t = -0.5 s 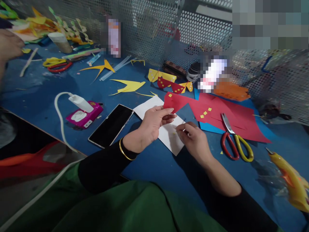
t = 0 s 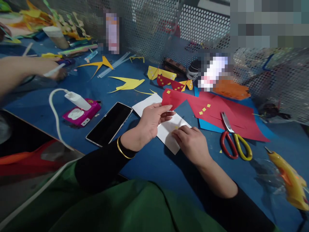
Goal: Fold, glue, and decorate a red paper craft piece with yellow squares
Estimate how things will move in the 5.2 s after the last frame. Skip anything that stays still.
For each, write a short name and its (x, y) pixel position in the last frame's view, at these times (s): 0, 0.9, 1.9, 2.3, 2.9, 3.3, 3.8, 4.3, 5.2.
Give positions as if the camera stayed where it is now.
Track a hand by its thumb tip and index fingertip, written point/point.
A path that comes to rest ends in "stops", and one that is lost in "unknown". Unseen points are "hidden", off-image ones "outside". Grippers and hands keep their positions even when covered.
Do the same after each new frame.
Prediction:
red paper craft piece with yellow squares: (187, 98) (184, 95) (191, 104) (191, 104) (193, 106) (192, 105) (192, 105) (192, 107) (200, 116)
small yellow paper square: (175, 131) (180, 127) (181, 133) (183, 133) (187, 133) (186, 134) (185, 135) (184, 136) hidden
left hand: (172, 105)/(171, 105) (169, 103)/(168, 103) (176, 110)/(174, 111) (175, 111)/(174, 111) (177, 112)/(175, 112) (177, 112)/(175, 112) (176, 111)/(175, 111) (176, 112)/(175, 112) (183, 120)/(182, 120)
right hand: (175, 132)/(173, 134) (187, 127)/(183, 126) (184, 132)/(181, 129) (185, 135)/(180, 130) (188, 133)/(183, 126) (183, 137)/(184, 130) (188, 132)/(180, 127) (186, 133)/(183, 131) (194, 133)/(189, 129)

